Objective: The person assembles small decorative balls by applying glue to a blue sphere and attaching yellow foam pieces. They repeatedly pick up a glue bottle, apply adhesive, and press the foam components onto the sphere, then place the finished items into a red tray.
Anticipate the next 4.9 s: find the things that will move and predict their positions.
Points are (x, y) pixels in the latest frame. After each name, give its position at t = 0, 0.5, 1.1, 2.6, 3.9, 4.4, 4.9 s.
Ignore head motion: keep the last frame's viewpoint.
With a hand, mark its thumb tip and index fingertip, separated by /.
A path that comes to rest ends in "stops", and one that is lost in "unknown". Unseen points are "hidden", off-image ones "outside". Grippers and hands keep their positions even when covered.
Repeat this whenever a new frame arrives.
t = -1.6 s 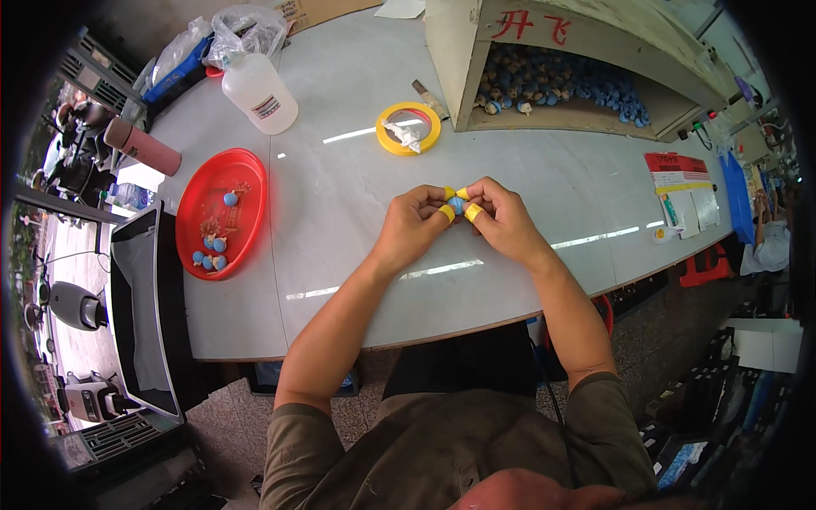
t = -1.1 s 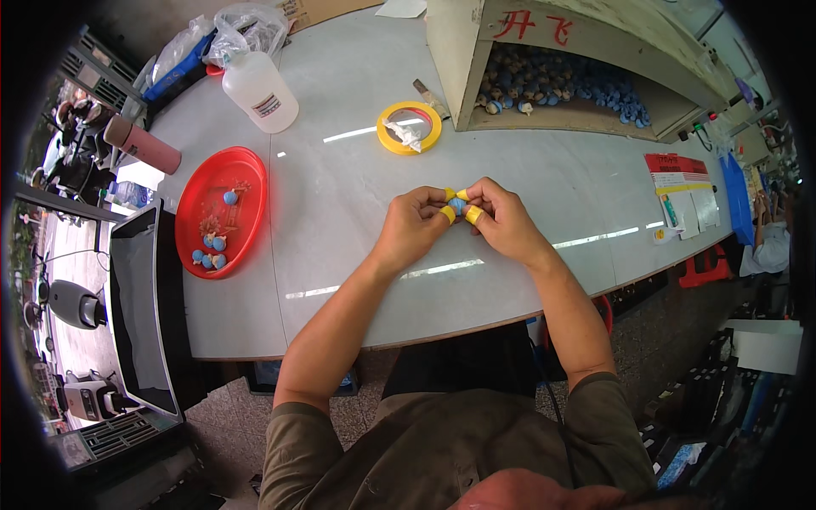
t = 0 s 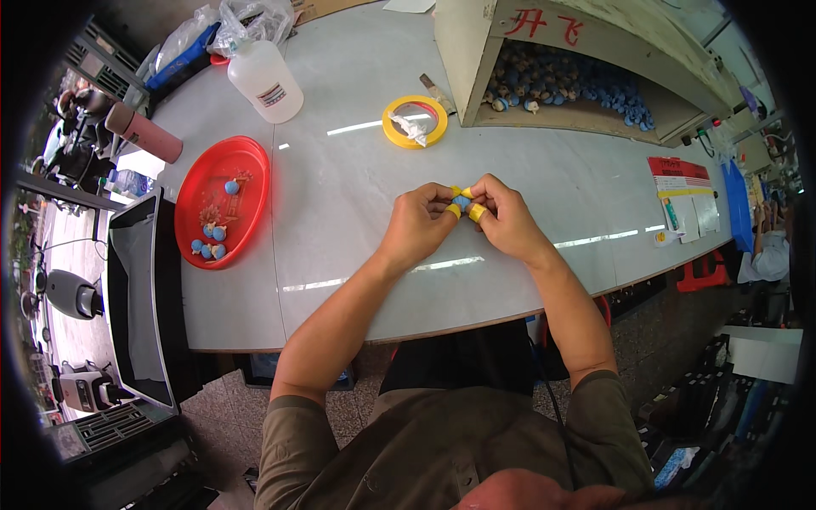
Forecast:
left hand: (452, 210)/(452, 196) (442, 192)/(448, 178) (455, 202)/(457, 192) (449, 200)/(455, 193) (462, 203)/(460, 178) (453, 199)/(468, 191) (454, 203)/(473, 192)
right hand: (476, 208)/(470, 200) (466, 204)/(464, 196) (471, 201)/(465, 193) (467, 203)/(462, 199) (468, 209)/(479, 185) (462, 215)/(484, 199) (462, 215)/(488, 205)

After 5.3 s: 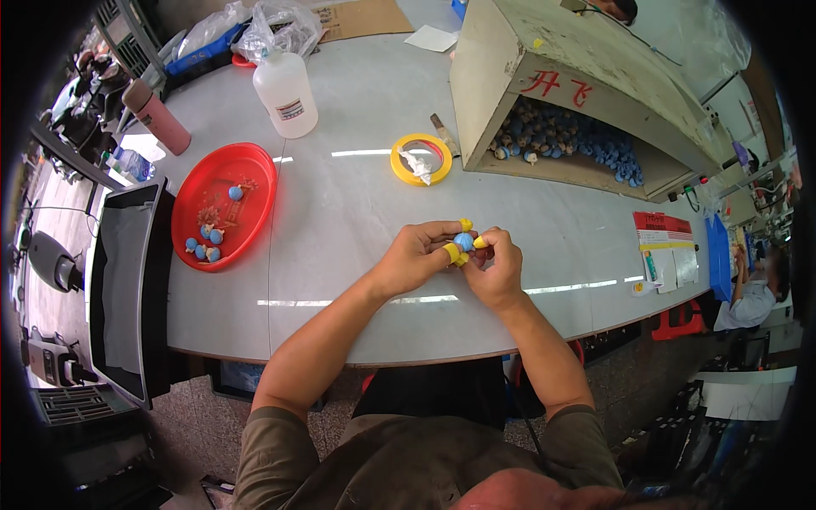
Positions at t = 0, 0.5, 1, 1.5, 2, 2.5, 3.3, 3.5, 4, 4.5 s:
small blue ball-shaped toy piece: (464, 241) (462, 237) (459, 235) (450, 232) (439, 230) (234, 197) (229, 220) stops
small blue ball-shaped toy piece: hidden hidden hidden hidden hidden hidden (572, 158) (517, 206) (440, 244) (438, 261)
small white glue bottle: (643, 288) (643, 288) (643, 288) (643, 288) (643, 288) (643, 288) (643, 288) (643, 288) (643, 288) (611, 262)
left hand: (451, 253)/(467, 227) (455, 248)/(464, 221) (456, 246)/(460, 223) (459, 242)/(444, 222) (450, 241)/(432, 219) (241, 213)/(222, 198) (339, 226)/(329, 204) (446, 248)/(439, 225) (442, 249)/(443, 243) (441, 267)/(443, 255)
right hand: (459, 251)/(480, 243) (464, 249)/(478, 237) (463, 249)/(476, 233) (469, 236)/(471, 227) (457, 237)/(451, 227) (504, 213)/(502, 201) (571, 164)/(581, 152) (513, 214)/(520, 206) (573, 282)/(612, 278) (601, 256)/(609, 251)

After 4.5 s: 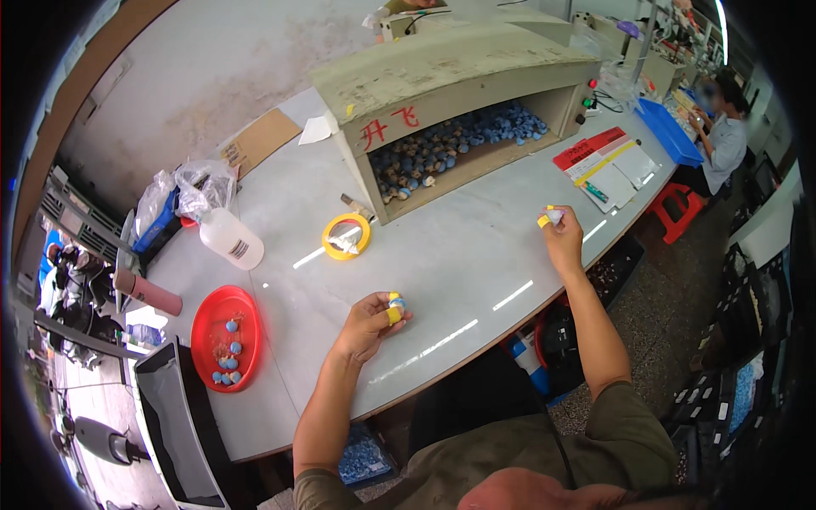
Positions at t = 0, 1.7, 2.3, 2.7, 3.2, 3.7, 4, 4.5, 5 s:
small blue ball-shaped toy piece: (396, 306) (411, 317) (409, 315) (411, 316) (411, 315) (410, 315) (409, 314) (403, 307) (400, 305)
small white glue bottle: (553, 217) (438, 320) (437, 326) (437, 324) (439, 324) (439, 323) (442, 323) (492, 275) (595, 217)
left hand: (400, 309)/(399, 299) (410, 324)/(414, 310) (410, 317)/(410, 309) (410, 319)/(412, 310) (411, 319)/(411, 310) (411, 318)/(412, 309) (411, 317)/(412, 309) (402, 310)/(403, 301) (399, 313)/(398, 298)
right hand: (541, 218)/(547, 209) (427, 326)/(429, 311) (424, 331)/(426, 314) (424, 328)/(426, 312) (424, 328)/(427, 313) (424, 326)/(427, 311) (428, 326)/(430, 311) (487, 279)/(489, 259) (588, 220)/(601, 210)

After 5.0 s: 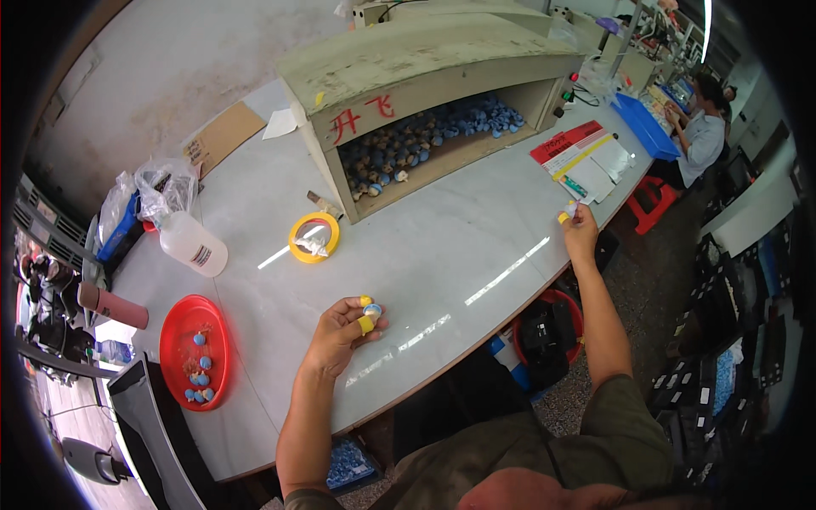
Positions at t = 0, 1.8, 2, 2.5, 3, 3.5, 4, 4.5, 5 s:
small blue ball-shaped toy piece: (372, 311) (334, 298) (330, 297) (327, 289) (352, 289) stops
left hand: (372, 319)/(370, 303) (318, 297)/(322, 290) (315, 297)/(320, 288) (310, 297)/(319, 287) (340, 297)/(341, 287) (349, 295)/(348, 285) stops
right hand: (563, 214)/(577, 204) (347, 304)/(338, 291) (339, 302)/(334, 288) (333, 293)/(335, 281) (357, 291)/(351, 279) (367, 294)/(355, 280) stops

